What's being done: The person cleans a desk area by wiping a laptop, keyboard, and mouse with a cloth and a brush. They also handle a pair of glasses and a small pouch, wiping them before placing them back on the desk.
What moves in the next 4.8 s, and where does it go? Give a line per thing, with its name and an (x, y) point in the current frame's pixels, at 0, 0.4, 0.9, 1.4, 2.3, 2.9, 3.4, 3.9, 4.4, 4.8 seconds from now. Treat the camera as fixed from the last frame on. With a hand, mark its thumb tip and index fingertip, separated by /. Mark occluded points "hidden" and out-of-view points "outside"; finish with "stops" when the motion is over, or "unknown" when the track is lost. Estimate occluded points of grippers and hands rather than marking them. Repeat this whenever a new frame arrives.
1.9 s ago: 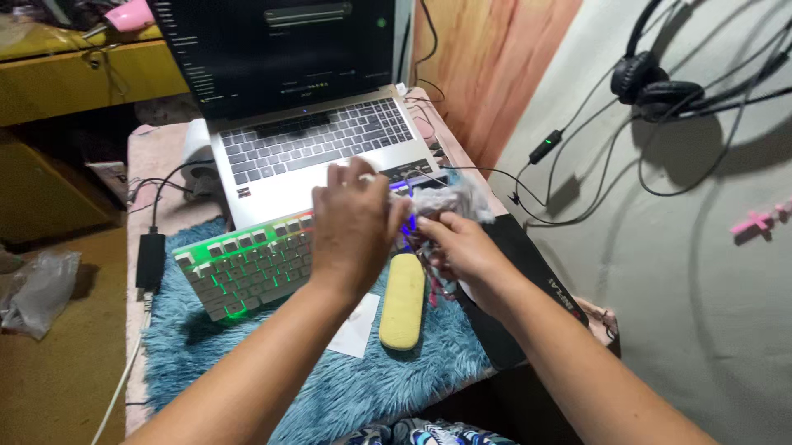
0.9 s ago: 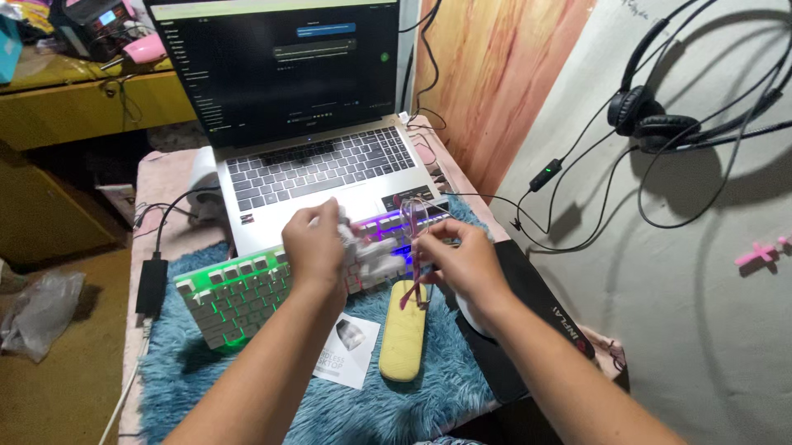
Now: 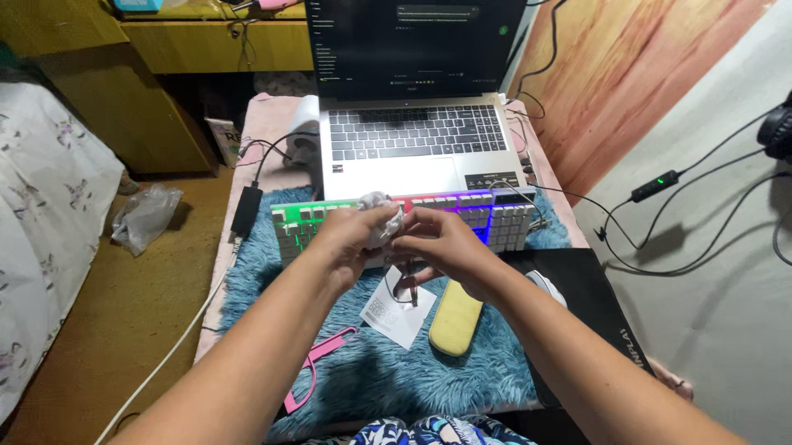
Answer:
thin-framed pink eyeglasses: (402, 262) (429, 256) (432, 244) (429, 249) (432, 217) (439, 184) (442, 193) (448, 198) (452, 201) (459, 192)
crumpled white wiping cloth: (381, 218) (409, 214) (407, 214) (420, 204) (387, 226) (450, 256) (417, 233) (416, 243) (418, 216) (418, 239)
left hand: (394, 202)/(397, 214) (420, 202)/(417, 206) (421, 192)/(421, 198) (432, 191)/(435, 205) (400, 195)/(400, 211) (449, 212)/(453, 228) (424, 187)/(436, 214) (439, 203)/(442, 225) (431, 197)/(434, 217) (441, 211)/(441, 225)
right hand: (395, 240)/(394, 236) (420, 235)/(420, 230) (430, 221)/(429, 219) (436, 219)/(429, 219) (451, 208)/(435, 215) (459, 185)/(449, 187) (451, 195)/(443, 196) (452, 200)/(444, 204) (449, 197)/(444, 202) (462, 193)/(450, 198)

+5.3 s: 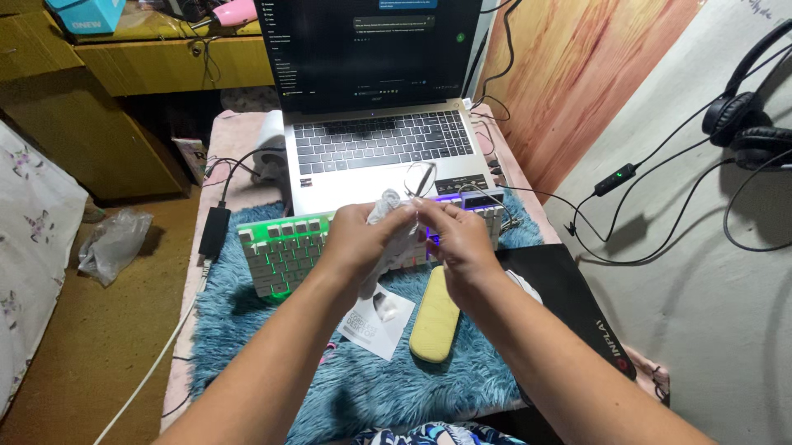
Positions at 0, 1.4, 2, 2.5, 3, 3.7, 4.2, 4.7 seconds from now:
thin-framed pink eyeglasses: (418, 198) (432, 190) (437, 193) (451, 190) (395, 197) (403, 208) (430, 206) (426, 212)
crumpled white wiping cloth: (387, 235) (406, 252) (390, 206) (351, 234) (396, 216) (372, 207) (374, 269) (336, 240)
left hand: (407, 211)/(411, 222) (414, 203)/(428, 212) (416, 206)/(415, 211) (329, 191)/(361, 209) (389, 174)/(392, 182) (349, 182)/(389, 193) (368, 233)/(368, 245) (314, 195)/(329, 203)
right hand: (421, 204)/(414, 207) (431, 194)/(427, 189) (454, 180)/(446, 180) (463, 192)/(458, 194) (434, 200)/(419, 211) (410, 210)/(402, 219) (433, 214)/(429, 221) (427, 219)/(422, 226)

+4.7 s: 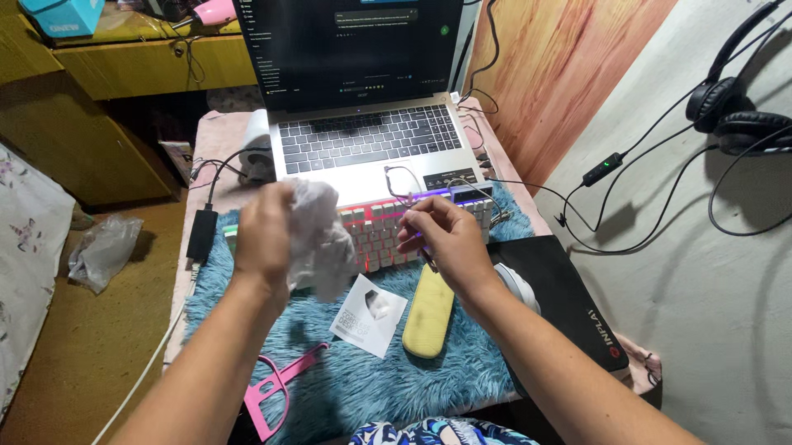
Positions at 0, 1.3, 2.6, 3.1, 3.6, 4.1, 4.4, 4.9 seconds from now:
thin-framed pink eyeglasses: (408, 208) (374, 180) hidden hidden (377, 216) (418, 272) (416, 217) (396, 213)
crumpled white wiping cloth: (318, 239) (390, 227) (350, 182) (367, 181) (352, 185) (380, 222) (325, 256) (362, 262)
left hand: (294, 194)/(311, 201) (357, 185)/(379, 193) (357, 184)/(355, 190) (371, 195)/(368, 192) (371, 182)/(371, 194) (372, 221)/(385, 228) (306, 257)/(318, 246) (359, 217)/(384, 232)
right hand: (409, 215)/(405, 222) (379, 230)/(380, 203) (368, 223)/(373, 217) (380, 213)/(383, 200) (381, 221)/(385, 219) (407, 234)/(394, 243) (425, 216)/(411, 218) (391, 216)/(381, 211)

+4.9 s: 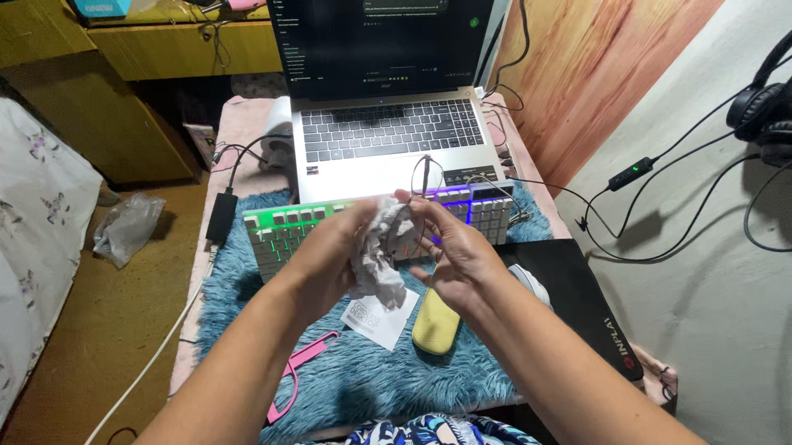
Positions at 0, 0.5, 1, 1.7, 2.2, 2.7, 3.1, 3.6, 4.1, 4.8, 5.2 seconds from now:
thin-framed pink eyeglasses: (418, 204) (426, 214) (423, 214) (443, 211) (455, 215) (455, 216) (397, 213) (372, 215) (338, 225) (419, 198) (403, 137)
crumpled white wiping cloth: (381, 251) (379, 244) (358, 231) (383, 244) (388, 267) (319, 258) (350, 262) (328, 269) (287, 246) (259, 217) (339, 200)
left hand: (381, 206)/(406, 222) (393, 205)/(407, 217) (390, 217)/(383, 214) (413, 227)/(415, 235) (418, 248)/(421, 250) (337, 217)/(346, 225) (359, 216)/(362, 207) (326, 203)/(334, 203) (299, 196)/(301, 189) (260, 161)/(266, 169) (365, 155)/(360, 146)
right hand: (414, 206)/(403, 200) (422, 203)/(414, 199) (467, 179)/(433, 184) (473, 197)/(465, 190) (474, 195)/(470, 193) (494, 176)/(494, 182) (461, 187)/(444, 178) (418, 177)/(412, 158) (411, 166)/(380, 196) (478, 135)/(447, 161) (462, 106)/(431, 123)

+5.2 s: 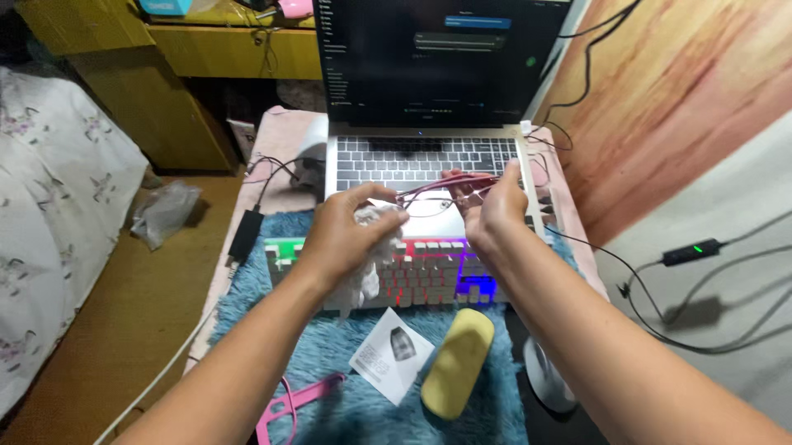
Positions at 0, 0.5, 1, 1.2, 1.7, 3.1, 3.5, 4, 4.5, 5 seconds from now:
thin-framed pink eyeglasses: (445, 195) (380, 138) (378, 121) (376, 120) (377, 120) (381, 126) stops
crumpled white wiping cloth: (368, 260) (323, 172) (332, 152) (331, 151) (335, 155) (390, 302) (422, 298) (471, 308) (474, 298) (520, 314)
pink hand brush with black bristles: (277, 412) (277, 412) (277, 412) (277, 412) (277, 412) (277, 412) (267, 420) (243, 367) (226, 321) (266, 374)
left hand: (402, 216)/(398, 201) (340, 135)/(334, 139) (343, 124)/(336, 123) (343, 123)/(337, 120) (344, 127)/(336, 121) (325, 333)/(323, 329) (260, 425)/(254, 382) (244, 356)/(235, 349) (218, 309)/(217, 316) (263, 347)/(246, 333)
right hand: (514, 163)/(476, 174) (420, 125)/(417, 125) (414, 121)/(413, 114) (412, 124)/(414, 113) (411, 125)/(414, 113) (405, 257)/(385, 259) (426, 286)/(419, 283) (473, 271)/(464, 274) (488, 278)/(480, 276) (533, 291)/(516, 304)

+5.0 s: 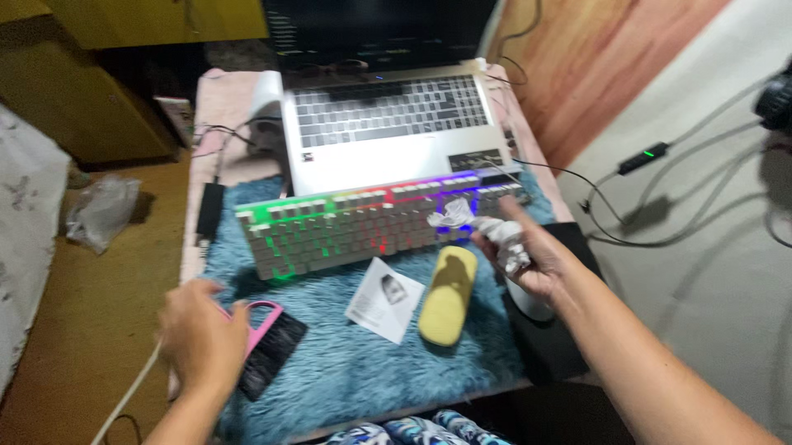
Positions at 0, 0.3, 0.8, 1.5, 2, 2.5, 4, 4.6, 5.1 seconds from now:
crumpled white wiping cloth: (493, 235) (528, 288) (557, 304) (544, 301) (518, 308) (482, 337) (435, 303) (438, 306) (442, 306)
yellow glasses case: (448, 295) (448, 295) (448, 295) (453, 308) (449, 302) (451, 305) (413, 288) (414, 284) (415, 281)
small white printed leaflet: (385, 300) (383, 301) (478, 281) (485, 288) (487, 323) (471, 350) (449, 339) stops
left hand: (248, 309)/(228, 298) (372, 309)/(373, 299) (459, 264)/(446, 251) (453, 341)/(434, 302) (429, 328)/(410, 309) (384, 309)/(388, 311) (302, 209)/(297, 178) (290, 213)/(288, 199) (289, 198)/(281, 191)
right hand: (502, 211)/(488, 227) (512, 265)/(507, 274) (527, 262)/(524, 269) (519, 259)/(512, 268) (483, 278)/(488, 281) (439, 306)/(460, 309) (381, 278)/(405, 263) (388, 277)/(410, 262) (389, 275)/(411, 259)

